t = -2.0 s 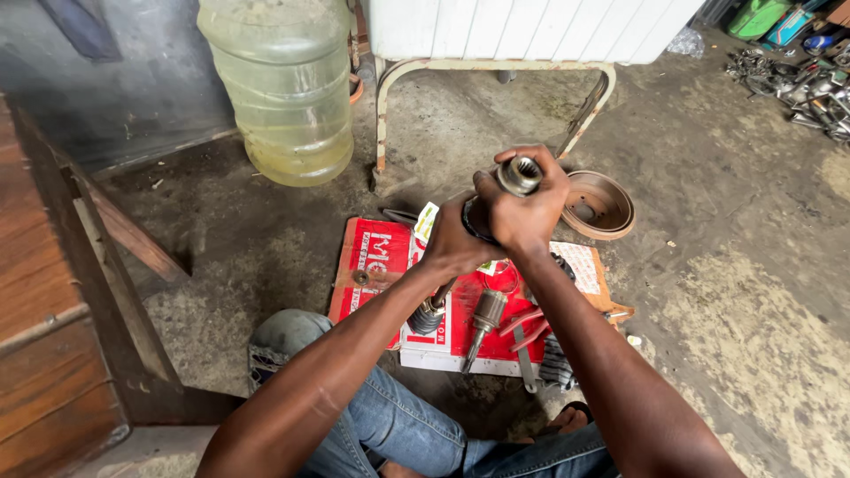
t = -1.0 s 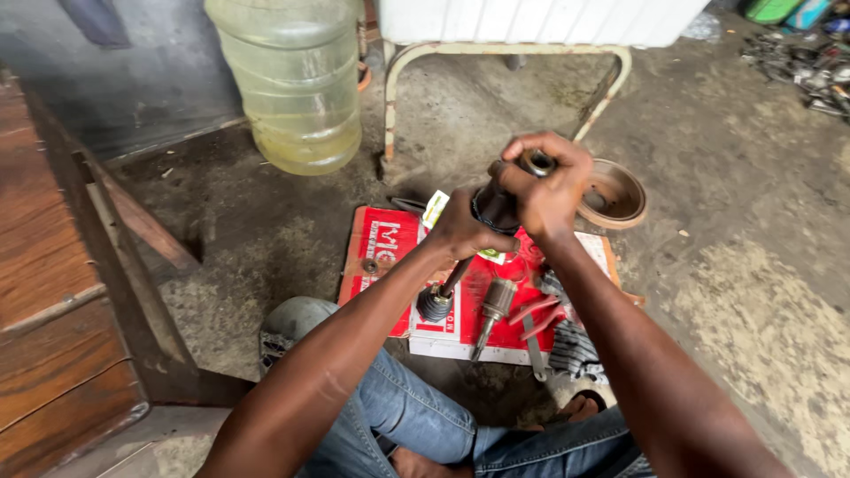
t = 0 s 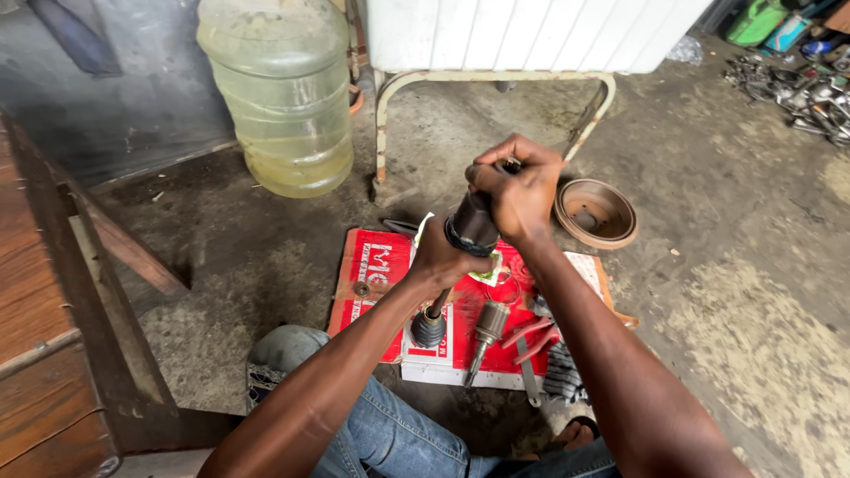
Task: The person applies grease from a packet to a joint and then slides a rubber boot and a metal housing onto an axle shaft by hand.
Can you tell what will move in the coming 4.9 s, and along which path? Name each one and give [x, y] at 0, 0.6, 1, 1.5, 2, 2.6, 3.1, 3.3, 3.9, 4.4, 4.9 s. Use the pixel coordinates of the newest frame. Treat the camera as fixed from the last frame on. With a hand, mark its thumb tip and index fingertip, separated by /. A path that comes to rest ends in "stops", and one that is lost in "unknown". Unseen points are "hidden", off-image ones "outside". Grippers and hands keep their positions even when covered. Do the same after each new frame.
axle shaft with rubber boots and joint housing: [458, 259] [456, 258] [455, 255] [454, 248] [457, 252] [456, 248] [450, 249] [451, 248] [456, 251] [450, 249] [445, 248]
left hand: [491, 265]/[480, 247] [483, 269]/[480, 237] [492, 260]/[480, 228] [476, 252]/[464, 214] [492, 252]/[472, 218] [493, 246]/[461, 207] [481, 251]/[463, 216] [486, 250]/[463, 213] [501, 239]/[456, 206] [488, 234]/[434, 211] [486, 239]/[437, 199]
right hand: [476, 171]/[482, 169] [450, 188]/[465, 182] [460, 182]/[472, 171] [493, 257]/[504, 215] [496, 264]/[501, 220] [498, 258]/[492, 227] [492, 253]/[491, 224] [494, 249]/[490, 222] [498, 254]/[487, 228] [491, 256]/[483, 223] [568, 271]/[566, 241]

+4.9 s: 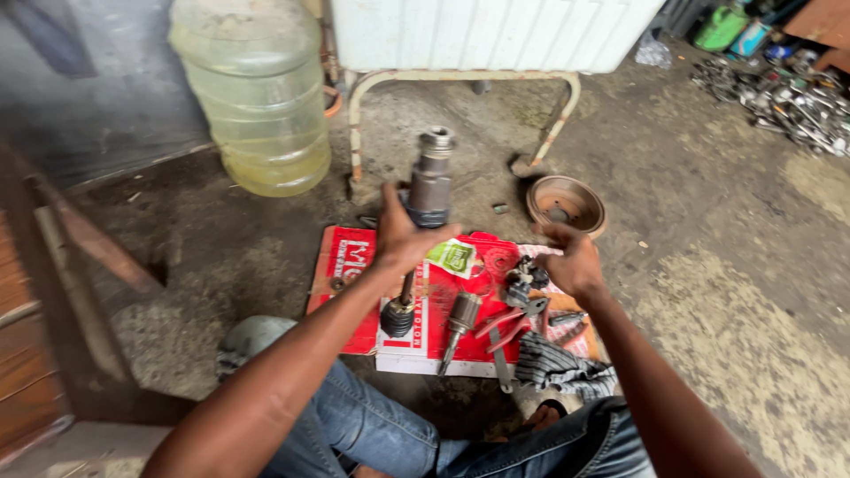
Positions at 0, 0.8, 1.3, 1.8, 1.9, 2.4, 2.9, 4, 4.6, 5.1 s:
grey striped rag: [563, 368] [563, 368] [563, 368] [575, 375] [559, 373] [554, 371] [540, 348] [505, 326] stops
left hand: [456, 227]/[409, 189] [426, 230]/[417, 214] [427, 235]/[419, 213] [444, 241]/[429, 217] [446, 244]/[432, 219] [454, 250]/[446, 219] [456, 255]/[449, 229] [447, 246]/[434, 232] [454, 260]/[456, 234] [457, 250]/[452, 231]
right hand: [540, 259]/[538, 230] [522, 296]/[513, 282] [509, 298]/[535, 276] [535, 363]/[542, 342] [536, 353]/[541, 342] [540, 349]/[544, 331] [511, 299]/[543, 246] [415, 165]/[417, 163] [430, 174]/[439, 152] [427, 174]/[441, 161]

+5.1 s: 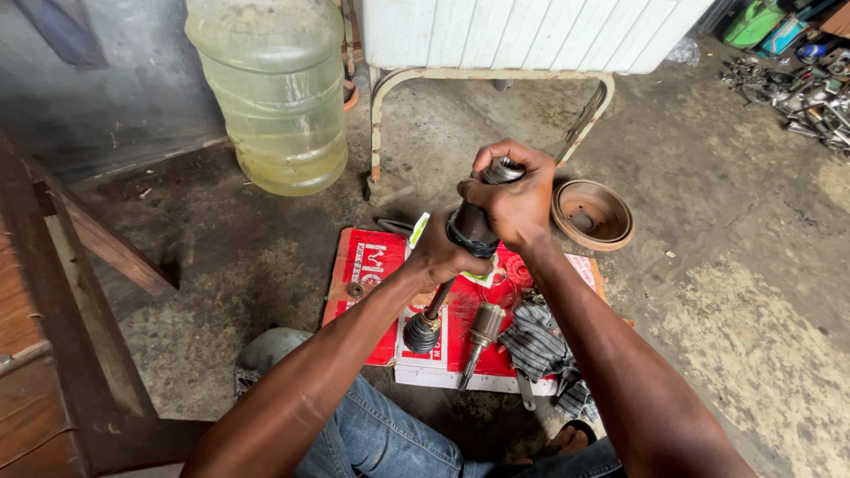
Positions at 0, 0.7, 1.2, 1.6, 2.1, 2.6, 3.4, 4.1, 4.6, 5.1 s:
axle shaft with rubber boots and joint housing: [460, 255] [462, 256] [466, 259] [463, 255] [451, 252] [459, 248] [452, 249] [454, 249] [439, 244] [424, 239]
left hand: [488, 267]/[483, 246] [510, 256]/[472, 213] [487, 276]/[485, 247] [493, 264]/[480, 244] [477, 260]/[469, 216] [495, 244]/[463, 207] [492, 243]/[452, 214] [490, 247]/[454, 216] [474, 238]/[450, 202] [450, 234]/[430, 207]
right hand: [461, 187]/[478, 174] [467, 188]/[484, 165] [470, 186]/[491, 180] [474, 188]/[491, 184] [509, 206]/[496, 173] [495, 273]/[497, 209] [495, 278]/[487, 222] [492, 276]/[491, 226] [578, 312]/[576, 282] [515, 295]/[536, 293]

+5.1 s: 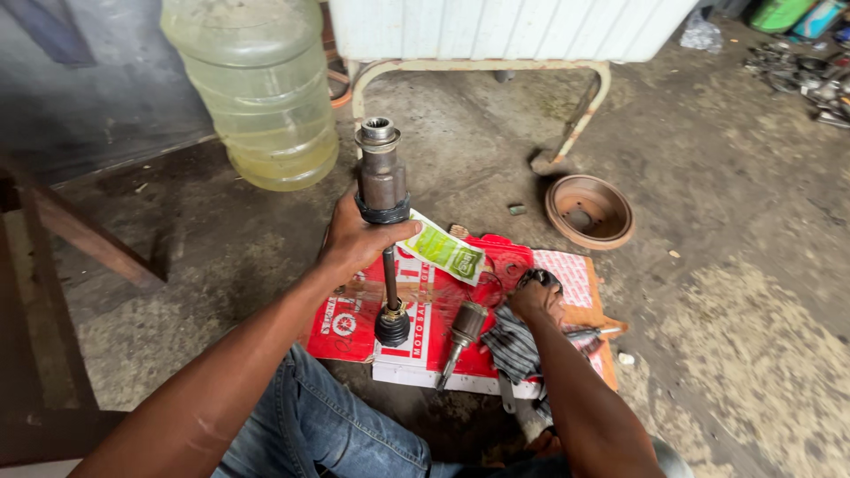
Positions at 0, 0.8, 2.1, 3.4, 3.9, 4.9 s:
axle shaft with rubber boots and joint housing: [386, 234] [372, 232] [478, 229] [419, 245] [414, 252] [408, 247]
left hand: [413, 229]/[394, 200] [394, 224]/[381, 208] [396, 262]/[415, 256] [438, 214]/[441, 153] [443, 227]/[445, 178] [449, 227]/[444, 179]
right hand: [506, 293]/[529, 292] [472, 296]/[490, 297] [516, 159]/[548, 130] [437, 205]/[474, 107] [413, 246]/[459, 133] [374, 346]/[382, 317]

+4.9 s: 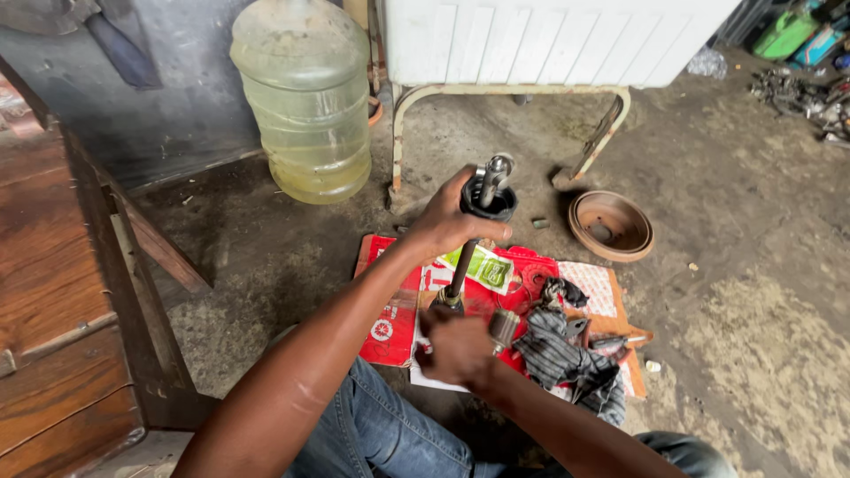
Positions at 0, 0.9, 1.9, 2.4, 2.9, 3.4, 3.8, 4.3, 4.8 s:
metal joint housing with splined stub shaft: [501, 332] [501, 332] [501, 332] [507, 336] [539, 291] [501, 307] [492, 311] stops
left hand: [506, 234]/[498, 192] [513, 239]/[502, 198] [503, 235]/[497, 190] [500, 233]/[493, 191] [507, 226]/[489, 193] [510, 256]/[498, 212] [512, 273]/[500, 207] [514, 268]/[505, 193] [519, 258]/[513, 191]
right hand: [424, 348]/[430, 321] [366, 306]/[366, 305] [500, 316]/[518, 330] [496, 329]/[509, 326] [524, 289]/[539, 278] [491, 302]/[514, 301] [472, 299]/[486, 295] [499, 307]/[509, 288] [543, 204]/[546, 164]

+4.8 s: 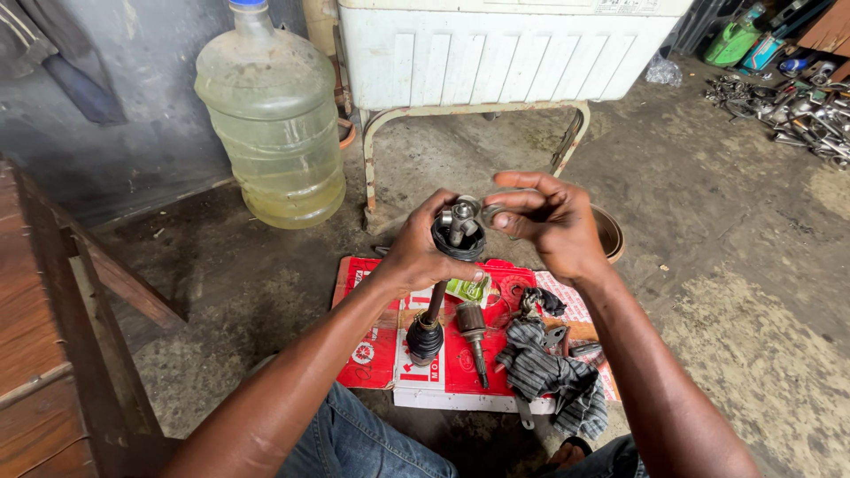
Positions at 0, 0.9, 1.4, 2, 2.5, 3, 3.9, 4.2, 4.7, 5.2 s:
axle shaft with rubber boots and joint housing: [441, 281] [441, 276] [439, 276] [435, 266] [431, 259] [425, 256] [427, 259] [426, 255] [427, 256] [436, 279]
grey striped rag: [552, 374] [552, 374] [552, 374] [557, 368] [592, 370] stops
small metal roller ring: [493, 214] [473, 208] [463, 202] [447, 192] [435, 180] [423, 176] [438, 189] [434, 184] hidden hidden
left hand: [480, 276]/[471, 210] [486, 222]/[477, 197] [483, 211]/[472, 195] [461, 200]/[456, 186] [447, 184]/[444, 177] [436, 185]/[434, 175] [449, 193]/[445, 183] [445, 187]/[443, 177] [451, 178]/[437, 167] [479, 221]/[447, 181]
right hand: [500, 221]/[499, 183] [491, 213]/[491, 201] [505, 277]/[485, 256] [543, 354]/[544, 345] [574, 351]/[574, 317] [458, 379]/[465, 357] [327, 356]/[321, 340] [328, 358]/[321, 346] [471, 262]/[465, 251] [473, 220]/[466, 199]

